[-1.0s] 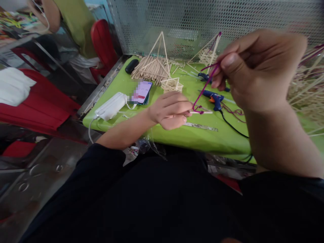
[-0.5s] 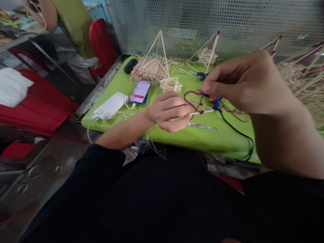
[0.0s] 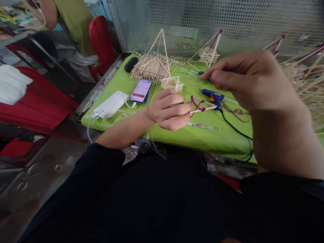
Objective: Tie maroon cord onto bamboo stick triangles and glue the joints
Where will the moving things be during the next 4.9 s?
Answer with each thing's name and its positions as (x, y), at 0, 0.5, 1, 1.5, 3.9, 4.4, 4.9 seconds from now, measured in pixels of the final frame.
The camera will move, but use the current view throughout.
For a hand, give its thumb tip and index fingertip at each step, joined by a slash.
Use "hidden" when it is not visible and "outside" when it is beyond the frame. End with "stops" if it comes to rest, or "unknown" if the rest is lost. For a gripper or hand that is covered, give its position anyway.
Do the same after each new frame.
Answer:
small bamboo stick triangle: (202, 109) (205, 106) (202, 96) (202, 95) (198, 112) (198, 111) (201, 97)
maroon cord: (197, 104) (196, 103) (192, 110) (195, 110) hidden hidden (219, 66)
left hand: (188, 112)/(180, 118) (183, 116)/(183, 112) (179, 107)/(186, 105) (177, 106)/(181, 100) (184, 112)/(186, 116) (182, 112)/(187, 114) (191, 92)/(191, 88)

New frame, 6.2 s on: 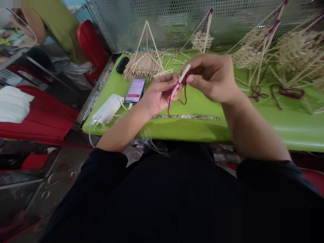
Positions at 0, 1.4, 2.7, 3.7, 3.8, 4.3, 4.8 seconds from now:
small bamboo stick triangle: (180, 79) (177, 90) (172, 89) (179, 69) (180, 69) (182, 74) (183, 75)
maroon cord: (185, 91) (192, 99) (185, 101) (188, 75) (189, 76) (194, 91) (194, 92)
left hand: (182, 75)/(178, 83) (185, 87)/(179, 100) (182, 84)/(176, 97) (168, 66)/(173, 72) (169, 65)/(172, 73) (171, 68)/(174, 75) (173, 70)/(175, 78)
right hand: (182, 78)/(180, 75) (188, 87)/(192, 92) (190, 96)/(192, 95) (181, 83)/(189, 83) (180, 82)/(189, 80) (195, 73)/(196, 84) (194, 73)/(196, 83)

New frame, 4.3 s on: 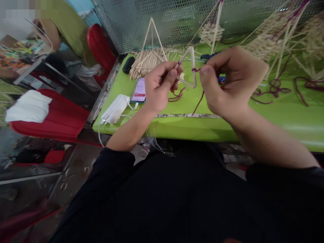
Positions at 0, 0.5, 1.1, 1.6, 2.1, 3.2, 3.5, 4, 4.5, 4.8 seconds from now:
small bamboo stick triangle: (188, 70) (190, 71) (170, 70) (171, 70) (175, 72) (199, 93) (207, 96) (195, 106) (193, 105) (185, 105)
maroon cord: (202, 88) (202, 89) (182, 76) (183, 77) (193, 70) (216, 69) (212, 76) (196, 92) (193, 89) (191, 85)
left hand: (177, 64)/(180, 71) (179, 66)/(182, 75) (176, 68)/(175, 79) (176, 71)/(176, 79) (183, 76)/(181, 82) (195, 89)/(196, 90) (187, 79)/(189, 77) (195, 87)/(189, 88) unknown
right hand: (203, 68)/(204, 80) (202, 68)/(204, 79) (183, 79)/(196, 69) (180, 82)/(191, 86) (188, 72)/(204, 70) (229, 51)/(235, 54) (212, 58)/(214, 63) (202, 84)/(195, 86) (193, 82)/(196, 82) (196, 73)/(198, 67)

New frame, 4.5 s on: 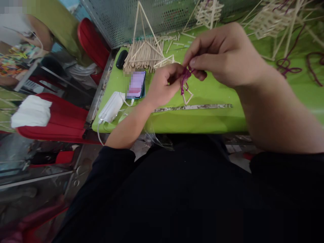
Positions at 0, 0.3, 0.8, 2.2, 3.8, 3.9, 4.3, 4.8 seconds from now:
small bamboo stick triangle: (187, 96) (180, 96) (183, 94) (178, 89) (166, 73) (167, 71) (186, 49) (201, 47)
maroon cord: (185, 78) (185, 74) (181, 70) (173, 65) (159, 52) (158, 51) (173, 57) (190, 55)
maroon cord: (171, 90) (171, 90) (171, 90) (171, 90) (182, 83) (184, 82) (197, 64) (212, 54)
right hand: (185, 69)/(187, 69) (187, 59)/(189, 51) (182, 69)/(182, 55) unknown

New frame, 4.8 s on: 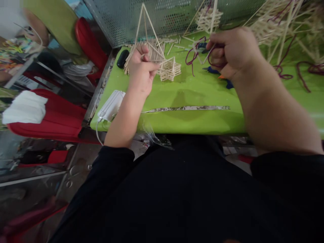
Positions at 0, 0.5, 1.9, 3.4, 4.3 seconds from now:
small bamboo stick triangle: (202, 51) (195, 59) (189, 67) (197, 40) (193, 47)
maroon cord: (191, 57) (184, 68) (179, 77) (184, 58) (185, 62)
maroon cord: (213, 57) (209, 64) (207, 70) (211, 58) (209, 62)
left hand: (159, 63)/(147, 53) (163, 60)/(152, 52) (178, 60)/(177, 58) (137, 35)/(152, 65) (173, 54)/(168, 71)
right hand: (204, 42)/(213, 47) (199, 52)/(204, 55) (193, 58)/(198, 64) (202, 41)/(209, 45) (198, 38)/(204, 49)

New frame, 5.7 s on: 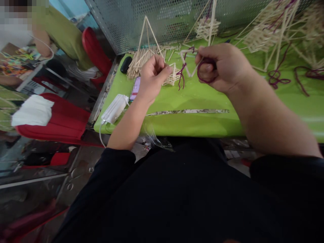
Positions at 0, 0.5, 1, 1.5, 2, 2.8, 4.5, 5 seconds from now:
small bamboo stick triangle: (190, 61) (190, 61) (190, 60) (190, 61) (191, 61) (186, 76) (174, 53) (168, 48)
maroon cord: (181, 74) (181, 74) (182, 75) (181, 75) (181, 76) (178, 84) (166, 75) (160, 74)
maroon cord: (206, 70) (206, 70) (207, 70) (207, 70) (207, 70) (200, 79) (217, 65) hidden
left hand: (174, 63)/(164, 70) (173, 66)/(158, 75) (172, 61)/(160, 63) (169, 61)/(158, 65) (163, 54)/(168, 68) (177, 63)/(172, 80) (158, 51)/(160, 70) (150, 48)/(154, 70)
right hand: (194, 51)/(200, 62) (194, 50)/(200, 62) (194, 51)/(200, 61) (194, 53)/(200, 62) (194, 53)/(200, 61) (185, 61)/(193, 75) (203, 51)/(211, 52) (227, 43)/(224, 46)

